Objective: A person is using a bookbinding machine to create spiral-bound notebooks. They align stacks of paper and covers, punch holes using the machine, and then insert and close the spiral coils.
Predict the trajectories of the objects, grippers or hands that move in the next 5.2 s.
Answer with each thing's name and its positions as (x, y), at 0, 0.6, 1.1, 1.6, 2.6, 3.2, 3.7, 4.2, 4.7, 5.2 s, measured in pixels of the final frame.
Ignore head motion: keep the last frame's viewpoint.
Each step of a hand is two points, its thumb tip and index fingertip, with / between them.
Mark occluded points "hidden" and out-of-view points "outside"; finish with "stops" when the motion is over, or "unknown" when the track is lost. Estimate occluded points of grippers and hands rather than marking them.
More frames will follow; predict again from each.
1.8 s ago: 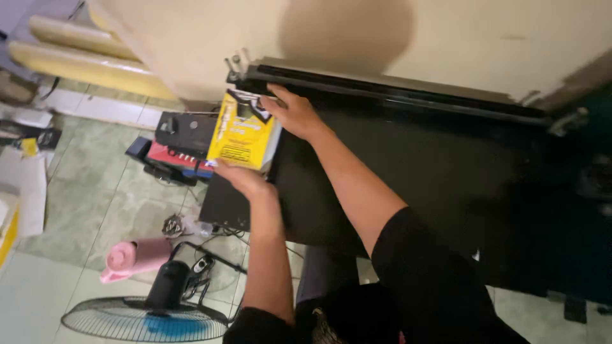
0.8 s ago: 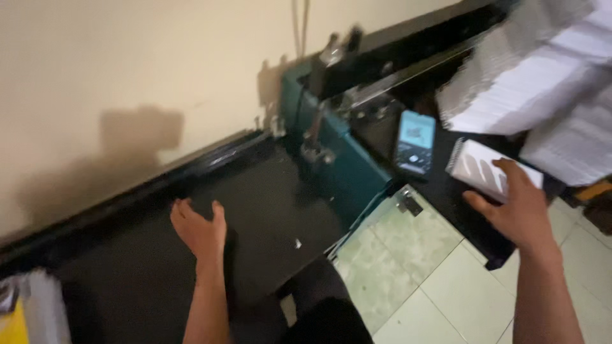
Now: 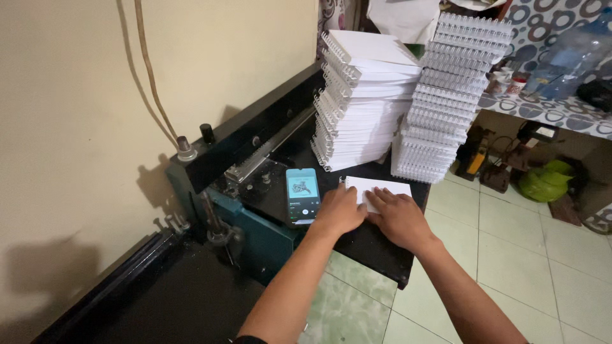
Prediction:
spiral notebook with yellow cover: (377, 194) (375, 187) (344, 217) (235, 277) outside outside outside outside outside outside
left hand: (366, 210)/(354, 200) (376, 201)/(372, 189) (320, 199)/(324, 190) (214, 245)/(207, 226) outside outside outside outside outside outside
right hand: (366, 221)/(366, 199) (386, 207)/(381, 188) (329, 219)/(332, 209) (205, 277)/(202, 264) outside outside outside outside outside outside

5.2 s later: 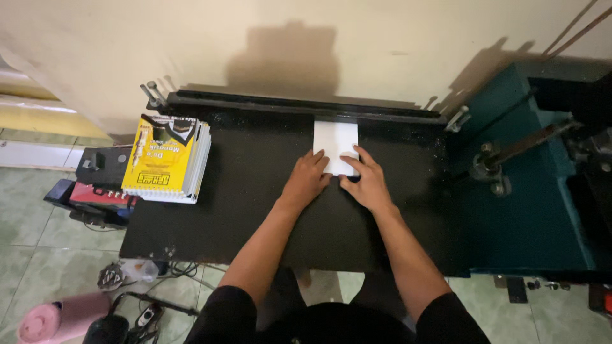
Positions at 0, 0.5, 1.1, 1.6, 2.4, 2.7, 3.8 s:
spiral notebook with yellow cover: (336, 147) (336, 144) (336, 140) (337, 142) (361, 178) (397, 193) (404, 205)
left hand: (331, 181)/(330, 164) (329, 180)/(329, 164) (331, 181)/(330, 167) (330, 180)/(328, 165) (354, 216)/(364, 179) (351, 220)/(383, 189) (372, 111)/(343, 96)
right hand: (343, 180)/(342, 162) (342, 179)/(342, 162) (343, 184)/(343, 169) (341, 182)/(345, 167) (386, 190)/(375, 169) (379, 203)/(383, 174) (397, 218)/(377, 178)

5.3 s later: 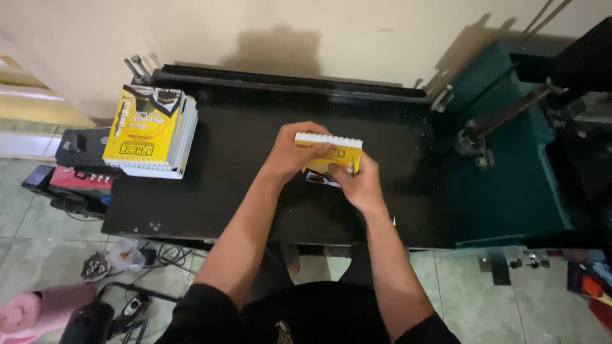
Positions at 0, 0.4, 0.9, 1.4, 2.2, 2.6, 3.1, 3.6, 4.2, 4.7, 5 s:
spiral notebook with yellow cover: (328, 159) (328, 176) (304, 140) (185, 94) (144, 119) stops
spiral notebook with yellow cover: hidden hidden hidden hidden hidden hidden outside hidden outside (519, 150) (421, 148)
left hand: (337, 159)/(331, 145) (306, 191)/(354, 166) (307, 180)/(303, 127) (228, 108)/(166, 78) (441, 106)/(420, 69) outside outside outside outside (517, 93)/(518, 85) (407, 111)/(397, 112)
right hand: (330, 172)/(334, 160) (330, 181)/(330, 164) (383, 146)/(374, 116) (394, 168)/(399, 162) (452, 117)/(475, 86) outside outside outside outside (528, 139)/(528, 125) (425, 141)/(432, 133)

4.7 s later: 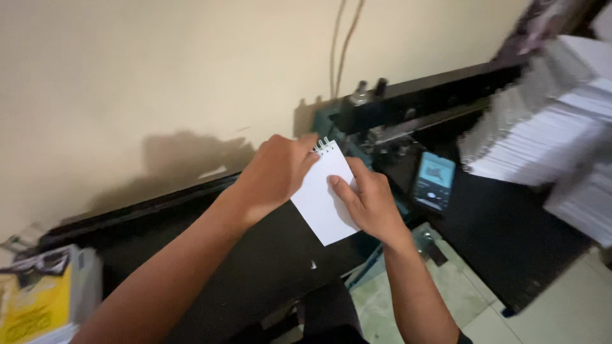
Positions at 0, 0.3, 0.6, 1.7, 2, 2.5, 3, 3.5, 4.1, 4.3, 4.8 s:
spiral notebook with yellow cover: (327, 194) (280, 214) (258, 272) (264, 304) (251, 284) (232, 242) (223, 223) (223, 219) stops
left hand: (316, 159)/(319, 151) (267, 190)/(262, 193) (253, 245)/(255, 240) (239, 297)/(245, 290) (228, 266)/(229, 252) (241, 281)/(228, 259) (235, 256)/(223, 238) (232, 251)/(222, 235) stops
right hand: (337, 181)/(336, 171) (286, 206)/(291, 197) (266, 264)/(269, 258) (276, 292)/(274, 286) (272, 285)/(266, 276) (253, 267)/(261, 229) (247, 253)/(240, 233) (247, 245)/(241, 227) stops

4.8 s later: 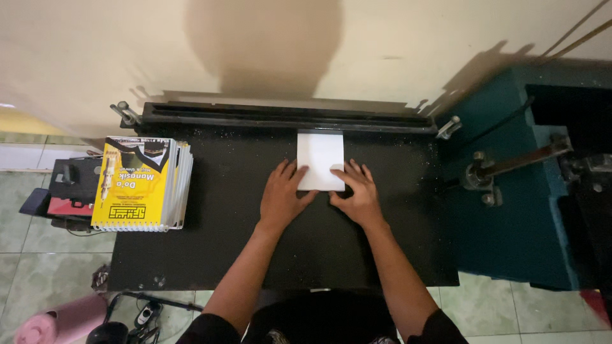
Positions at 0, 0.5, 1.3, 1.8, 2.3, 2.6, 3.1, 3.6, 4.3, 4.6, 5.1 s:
spiral notebook with yellow cover: (320, 161) (323, 173) (390, 210) (422, 235) (444, 268) (426, 266) (425, 261) (367, 235) (348, 228) (344, 227) (332, 241)
left hand: (315, 197)/(306, 174) (323, 216)/(313, 178) (347, 277)/(371, 252) (361, 285)/(379, 281) (339, 277)/(348, 271) (411, 171)/(409, 159) (403, 223)/(404, 196) (374, 223)/(358, 203) (353, 222)/(348, 208) (349, 218)/(342, 210) (319, 253)/(356, 226)
right hand: (331, 198)/(331, 175) (338, 191)/(352, 174) (348, 266)/(392, 193) (370, 299)/(437, 218) (411, 304)/(432, 228) (418, 294)/(403, 208) (444, 315)/(400, 236) (371, 224)/(380, 203) (350, 218)/(357, 203) (353, 215)/(353, 206) (334, 235)/(340, 235)

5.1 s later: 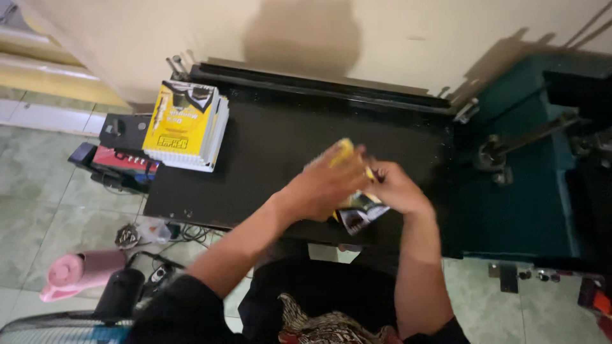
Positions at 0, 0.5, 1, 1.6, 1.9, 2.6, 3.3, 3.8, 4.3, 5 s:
spiral notebook with yellow cover: (349, 188) (284, 158) outside (342, 33) (176, 147) stops
white spiral notebook: hidden hidden hidden hidden hidden outside outside hidden outside (416, 137)
left hand: (335, 206)/(372, 178) (297, 196)/(299, 140) (415, 30)/outside (344, 65)/(299, 14) (260, 96)/(231, 63) outside outside unknown
right hand: (351, 187)/(357, 187) (383, 167)/(377, 147) (541, 189)/(550, 189) (474, 181)/(479, 176) (375, 153)/(380, 143) outside outside unknown

